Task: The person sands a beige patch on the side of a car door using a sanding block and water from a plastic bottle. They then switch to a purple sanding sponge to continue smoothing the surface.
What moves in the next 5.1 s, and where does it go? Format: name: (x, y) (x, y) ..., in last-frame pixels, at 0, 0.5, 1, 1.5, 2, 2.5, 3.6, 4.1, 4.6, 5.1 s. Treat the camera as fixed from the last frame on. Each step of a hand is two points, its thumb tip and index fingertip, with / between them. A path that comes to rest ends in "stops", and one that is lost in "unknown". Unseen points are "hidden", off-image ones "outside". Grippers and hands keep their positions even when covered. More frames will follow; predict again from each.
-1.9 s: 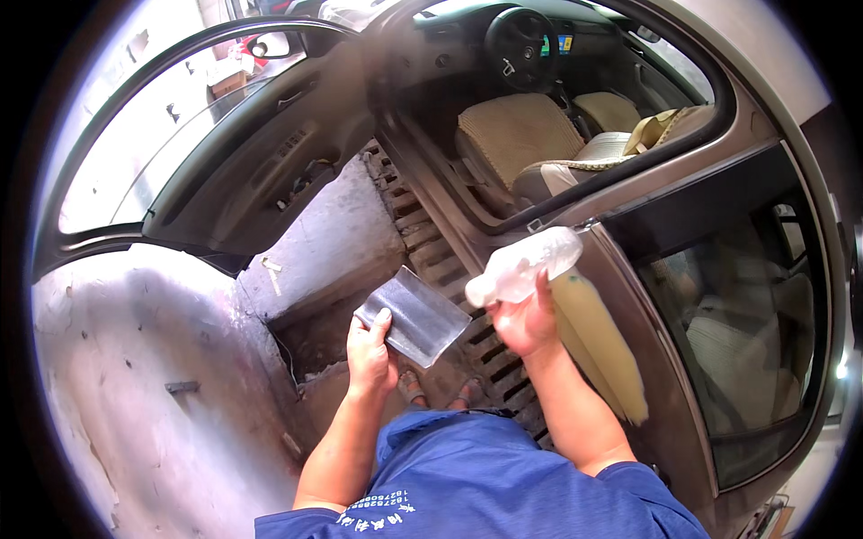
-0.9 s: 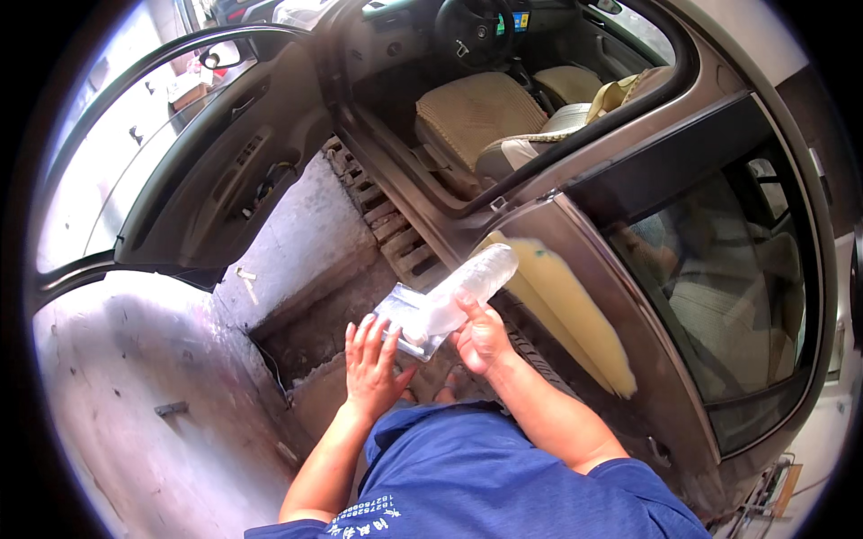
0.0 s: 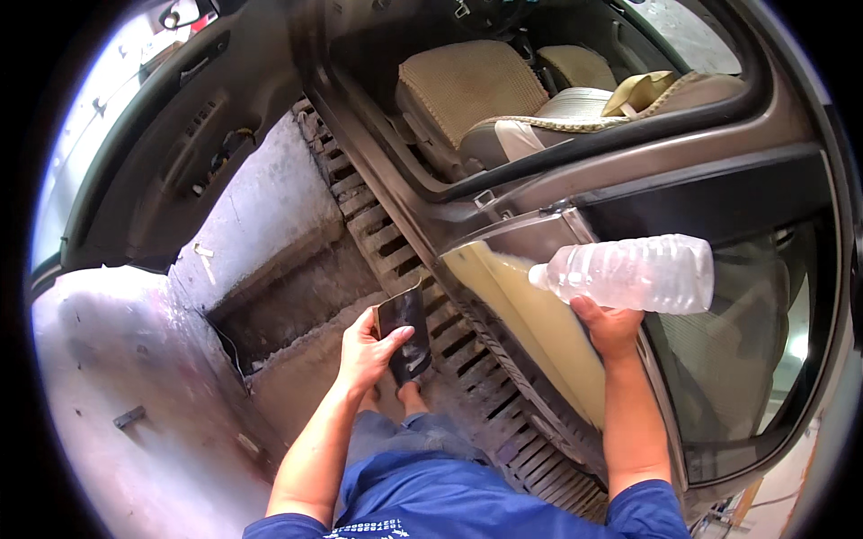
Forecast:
clear plastic water bottle: (628, 275) (619, 246) (616, 240) (617, 244) (611, 236) stops
dark sandpaper wrapped around a sanding block: (405, 334) (435, 294) (469, 273) (481, 273) (464, 274) (483, 272) (478, 271) (460, 271) (443, 271) (468, 274)
left hand: (408, 329)/(401, 313) (443, 301)/(434, 284) (486, 270)/(483, 249) (497, 268)/(494, 245) (481, 270)/(480, 245) (495, 268)/(496, 240) (478, 266)/(480, 245) (469, 268)/(471, 244) (451, 274)/(443, 250) (487, 273)/(480, 249)
right hand: (572, 303)/(606, 251) (587, 296)/(603, 216) (586, 278)/(612, 207) (588, 285)/(617, 214) (584, 268)/(612, 200) (579, 266)/(614, 204) (582, 259)/(619, 196) (580, 260)/(615, 196) stops

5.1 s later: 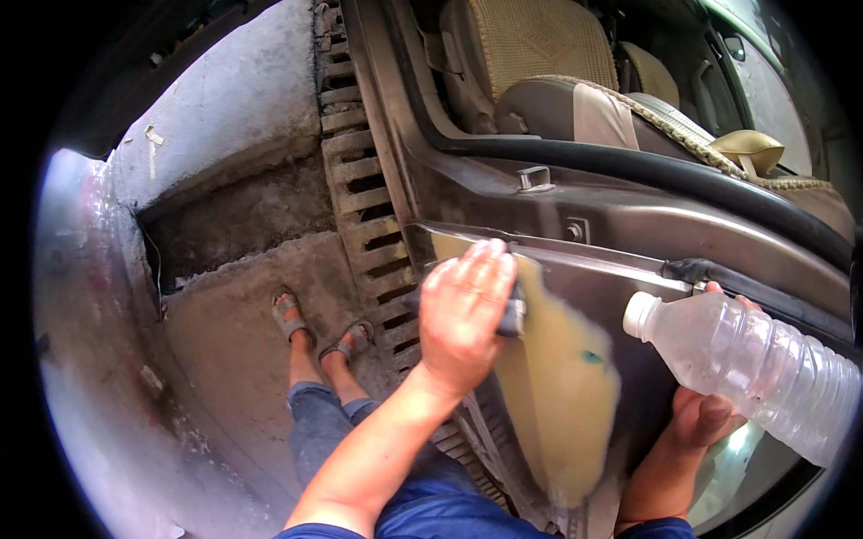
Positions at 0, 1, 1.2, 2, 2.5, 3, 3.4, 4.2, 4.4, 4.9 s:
dark sandpaper wrapped around a sanding block: (480, 296) (506, 305) (437, 271) (447, 288) (458, 278) (464, 282) (466, 282) (477, 284) (463, 276) (457, 275)
left hand: (511, 303)/(519, 264) (524, 306)/(544, 262) (447, 281)/(458, 238) (452, 299)/(465, 280) (474, 282)/(492, 244) (477, 279)/(488, 240) (480, 282)/(493, 244) (481, 278)/(499, 246) (474, 276)/(493, 247) (462, 273)/(480, 245)
right hand: (714, 413)/(755, 301) (717, 396)/(767, 304) (713, 397)/(765, 305) (720, 400)/(763, 309) (718, 400)/(762, 309) (724, 399)/(759, 311) (724, 401)/(758, 310) (721, 398)/(758, 308) (715, 389)/(763, 312) (730, 420)/(776, 331)

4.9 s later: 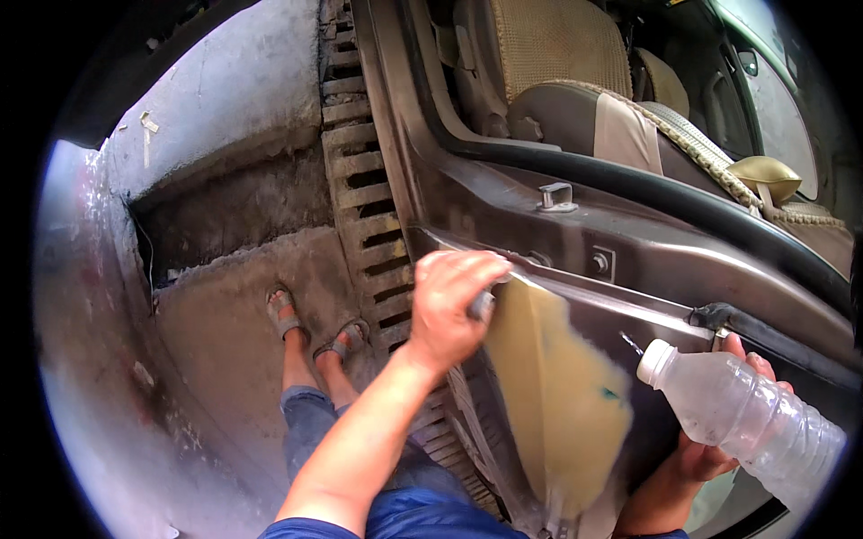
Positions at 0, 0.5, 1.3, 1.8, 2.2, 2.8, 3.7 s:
dark sandpaper wrapped around a sanding block: (469, 295) (487, 306) (482, 305) (469, 293) (443, 279) (450, 283) (426, 265)
left hand: (474, 292)/(497, 266) (487, 299)/(513, 271) (494, 299)/(498, 264) (474, 290)/(479, 258) (452, 282)/(455, 248) (453, 281)/(455, 249) (436, 270)/(442, 239)
right hand: (731, 456)/(781, 371) (721, 441)/(777, 370) (715, 454)/(782, 375) (721, 390)/(758, 373) (725, 357)/(747, 342) (734, 376)/(754, 362) (743, 381)/(762, 367)

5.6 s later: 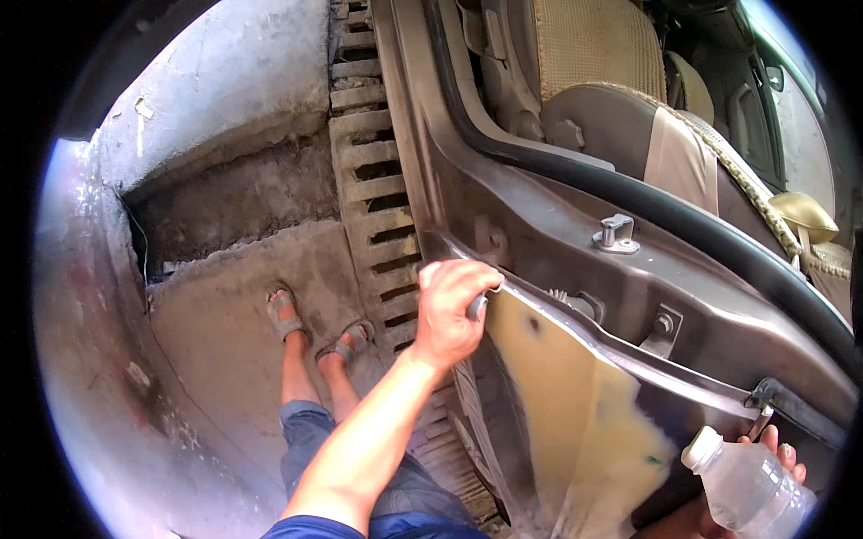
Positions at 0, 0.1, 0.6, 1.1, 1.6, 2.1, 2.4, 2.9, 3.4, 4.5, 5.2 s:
clear plastic water bottle: (752, 488) (752, 487) (751, 492) (751, 492) (747, 489) (747, 486) (750, 486) (749, 487) (747, 485) (741, 491) (736, 498)
dark sandpaper wrapped around a sanding block: (471, 298) (474, 303) (525, 342) (479, 321) (530, 360) (501, 332) (461, 295) (465, 300) (463, 298) (513, 347) (541, 363)
left hand: (487, 305)/(509, 286) (482, 302)/(503, 282) (535, 351)/(568, 326) (490, 324)/(515, 291) (545, 368)/(573, 336) (519, 333)/(534, 306) (474, 298)/(481, 268) (472, 299)/(473, 265) (469, 300)/(470, 262) (530, 364)/(567, 326) (563, 379)/(586, 344)
right hand: (757, 447)/(777, 436) (755, 450)/(775, 438) (752, 458)/(778, 443) (759, 424)/(775, 424) (716, 506)/(766, 442) (726, 481)/(776, 431) (730, 477)/(779, 430) (736, 473)/(780, 431) (739, 467)/(780, 430) (740, 446)/(774, 430) (727, 513)/(759, 465)

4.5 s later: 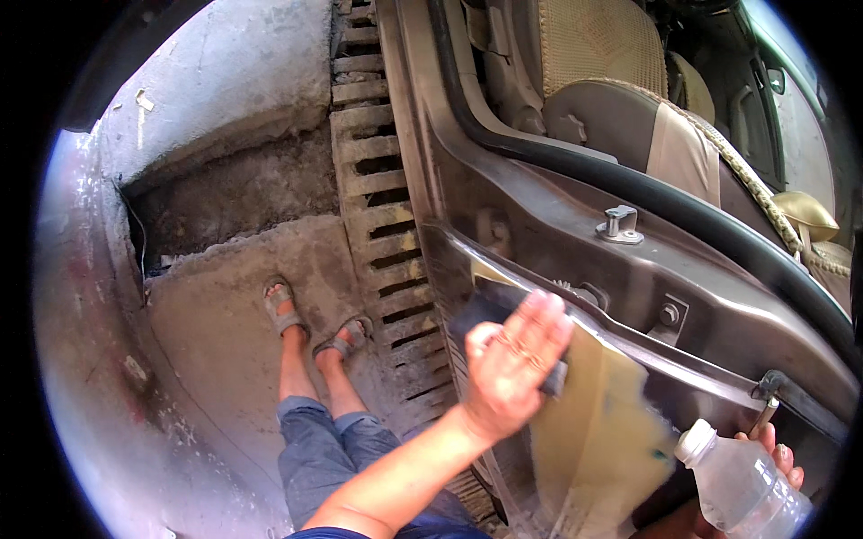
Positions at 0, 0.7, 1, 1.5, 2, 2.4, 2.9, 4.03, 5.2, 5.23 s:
clear plastic water bottle: (746, 485) (740, 492) (736, 492) (734, 491) (734, 490) (734, 489) (735, 491) (731, 492) (722, 533) (723, 531)
dark sandpaper wrapped around a sanding block: (510, 340) (539, 356) (534, 354) (542, 363) (515, 344) (546, 365) (510, 342) (429, 296) outside outside
left hand: (528, 357)/(565, 317) (562, 372)/(585, 334) (541, 367)/(574, 323) (563, 372)/(590, 332) (544, 347)/(563, 317) (564, 368)/(590, 335) (528, 346)/(561, 315) (428, 312)/(436, 289) (642, 411)/(626, 350) (636, 407)/(621, 344)
right hand: (744, 439)/(777, 422) (732, 507)/(763, 458) (729, 522)/(770, 458) (723, 528)/(778, 455) (746, 529)/(780, 450) (726, 528)/(778, 456) (732, 518)/(769, 455) (714, 502)/(749, 461) outside/(731, 474) outside/(729, 475)

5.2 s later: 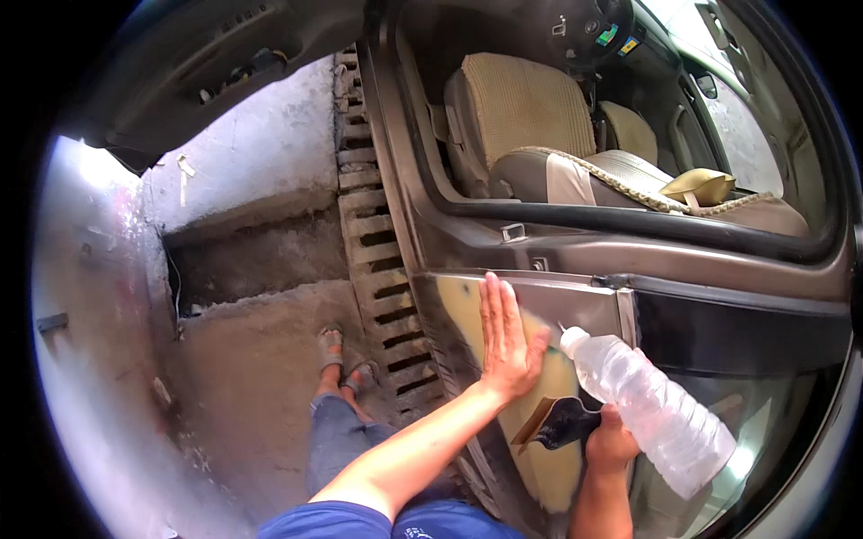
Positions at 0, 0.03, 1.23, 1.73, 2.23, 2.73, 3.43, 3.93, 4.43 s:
clear plastic water bottle: (650, 411) (647, 407) (628, 399) (583, 393) (566, 409) (591, 425) (592, 468) (601, 504) (622, 487)
dark sandpaper wrapped around a sanding block: (553, 424) (549, 421) (531, 404) (497, 397) (497, 421) (519, 441) (527, 472) (540, 504) (544, 487)
brown car door with beige filler patch: (607, 411) (607, 411) (600, 416) (600, 436) (629, 426) (605, 393) (606, 381) (618, 370) (601, 392)
left hand: (538, 327)/(506, 283) (533, 325)/(504, 282) (497, 302)/(496, 284) (440, 285)/(441, 276) (430, 279)/(427, 269) (494, 325)/(464, 288) (476, 311)/(451, 282) (534, 457)/(518, 424) (537, 379)/(506, 331)
right hand: (605, 404)/(634, 362) (601, 404)/(630, 361) (560, 396)/(630, 358) (545, 385)/(582, 357) (571, 382)/(572, 377) (577, 406)/(589, 392) (616, 442)/(583, 433) (594, 497)/(599, 468) (608, 492)/(635, 456)

